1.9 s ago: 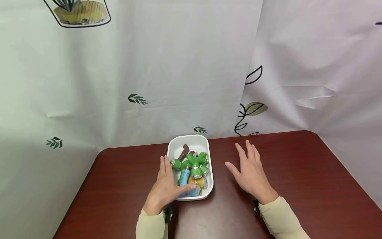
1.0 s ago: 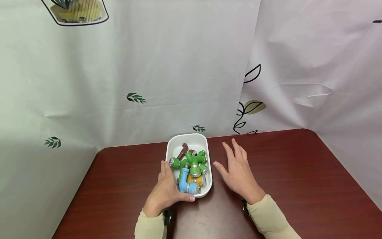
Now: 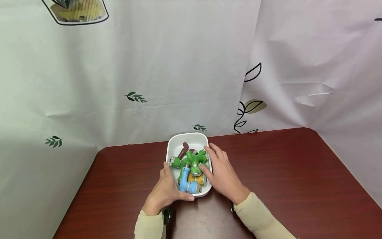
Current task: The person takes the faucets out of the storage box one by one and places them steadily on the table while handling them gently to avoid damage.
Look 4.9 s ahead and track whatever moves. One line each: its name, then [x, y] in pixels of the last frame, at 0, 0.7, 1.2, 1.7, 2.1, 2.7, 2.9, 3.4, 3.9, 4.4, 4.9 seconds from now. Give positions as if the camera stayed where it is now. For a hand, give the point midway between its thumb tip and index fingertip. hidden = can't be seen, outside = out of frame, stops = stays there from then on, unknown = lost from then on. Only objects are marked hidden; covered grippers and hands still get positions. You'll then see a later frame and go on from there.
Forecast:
green faucet: [195, 162] [195, 162] [195, 162] [194, 159] [194, 159] [194, 158] [195, 158] [193, 156] [196, 152] [201, 147] [208, 144]
right hand: [200, 159] [186, 164] [183, 165] [184, 169] [185, 170] [185, 167] [186, 168] [186, 168] [189, 165] [194, 160] [200, 155]

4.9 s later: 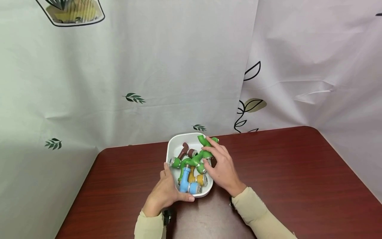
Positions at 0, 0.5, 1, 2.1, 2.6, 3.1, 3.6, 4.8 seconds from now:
green faucet: [207, 144] [211, 142] [217, 142] [218, 148] stops
right hand: [200, 155] [204, 153] [211, 150] [213, 156] [214, 158] [212, 157] [214, 158] [209, 154]

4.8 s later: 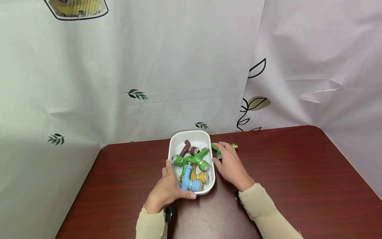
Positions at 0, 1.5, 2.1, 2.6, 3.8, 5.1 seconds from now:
green faucet: [199, 158] [199, 158] [199, 157] [197, 156] [195, 153] [195, 150]
right hand: [211, 152] [195, 166] [193, 166] [192, 162] [189, 161] [189, 158]

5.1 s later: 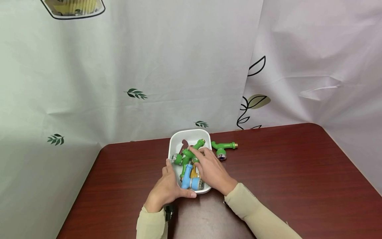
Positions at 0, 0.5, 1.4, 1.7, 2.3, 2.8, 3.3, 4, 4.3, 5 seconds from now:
green faucet: [195, 149] [195, 148] [206, 148] [209, 146] [217, 144] [223, 144] [230, 143] [237, 146] [239, 147] [240, 150]
right hand: [189, 157] [190, 156] [200, 155] [204, 153] [211, 150] [217, 149] [224, 148] [231, 150] [232, 151] [236, 154]

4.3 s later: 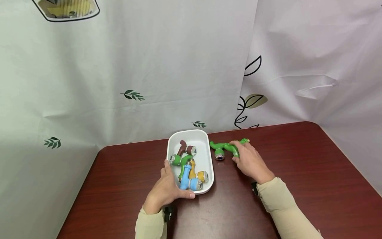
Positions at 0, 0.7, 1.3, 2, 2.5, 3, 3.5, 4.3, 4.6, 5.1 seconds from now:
right hand: [230, 151] [234, 154] [234, 155] [233, 156] [233, 154] [233, 151] [228, 149] [209, 158] [203, 168] [199, 174]

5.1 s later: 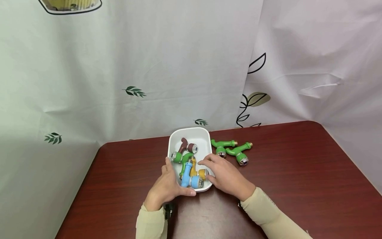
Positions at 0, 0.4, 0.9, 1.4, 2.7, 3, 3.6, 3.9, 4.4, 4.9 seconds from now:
yellow faucet: [195, 173] [195, 173] [195, 173] [195, 172] [195, 171] [196, 170] [198, 168] [198, 166] [201, 163] [201, 161]
right hand: [200, 173] [198, 174] [197, 175] [199, 175] [197, 174] [198, 174] [200, 170] [199, 169] [202, 166] [203, 164]

